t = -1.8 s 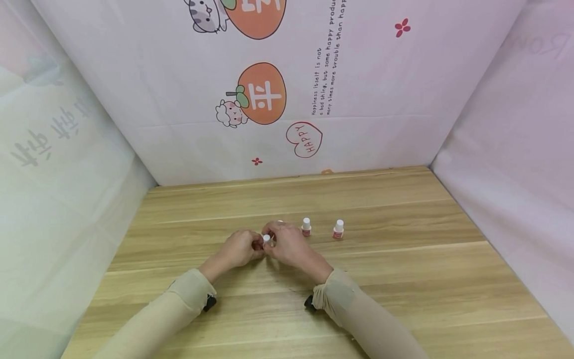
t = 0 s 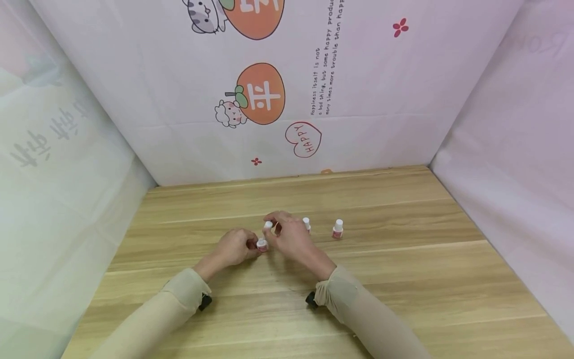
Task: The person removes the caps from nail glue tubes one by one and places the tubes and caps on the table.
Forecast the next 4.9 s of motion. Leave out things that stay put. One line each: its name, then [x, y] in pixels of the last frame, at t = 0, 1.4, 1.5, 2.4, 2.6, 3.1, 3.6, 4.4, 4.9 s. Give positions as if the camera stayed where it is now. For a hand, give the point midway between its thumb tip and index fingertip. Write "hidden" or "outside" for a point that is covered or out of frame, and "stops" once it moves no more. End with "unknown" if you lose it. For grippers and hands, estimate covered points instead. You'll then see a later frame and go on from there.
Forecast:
small pink-labelled nail glue tube: [262, 245] [234, 240] [230, 239] [211, 239] [208, 239] stops
small white glue cap: [268, 225] [265, 234] [265, 236] [257, 241] [253, 243] [237, 244] [229, 242] [219, 243] [220, 244]
left hand: [265, 251] [238, 246] [235, 246] [216, 244] [212, 244] [205, 245] [201, 245] stops
right hand: [270, 225] [267, 236] [266, 237] [259, 241] [255, 243] [239, 245] [231, 243] [225, 244] [225, 245]

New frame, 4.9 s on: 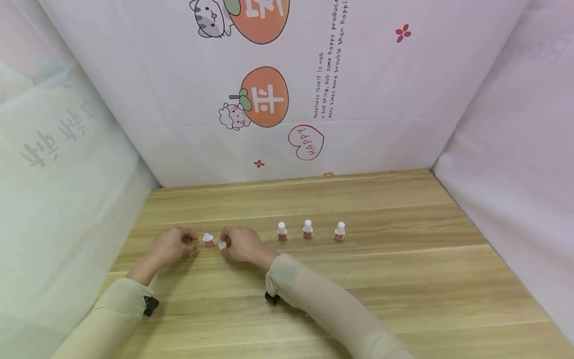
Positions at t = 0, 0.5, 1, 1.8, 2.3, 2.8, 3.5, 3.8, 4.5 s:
left hand: [202, 244] [204, 249] [208, 253] [216, 262] [225, 267] [236, 265] [250, 261] [258, 257] [269, 250]
right hand: [228, 246] [236, 243] [241, 243] [246, 246] [251, 247] [255, 247] [260, 244] [265, 242] [275, 237]

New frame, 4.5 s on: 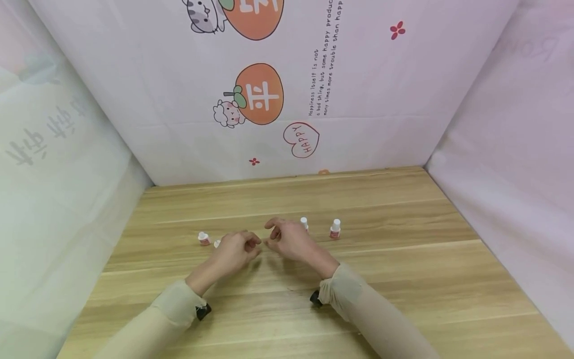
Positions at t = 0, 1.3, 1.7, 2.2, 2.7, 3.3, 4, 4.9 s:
pink-labelled nail glue tube with white cap: hidden [278, 226] [277, 227] [274, 232] [271, 234] stops
right hand: [271, 235] [282, 226] [281, 227] [278, 231] [276, 234] stops

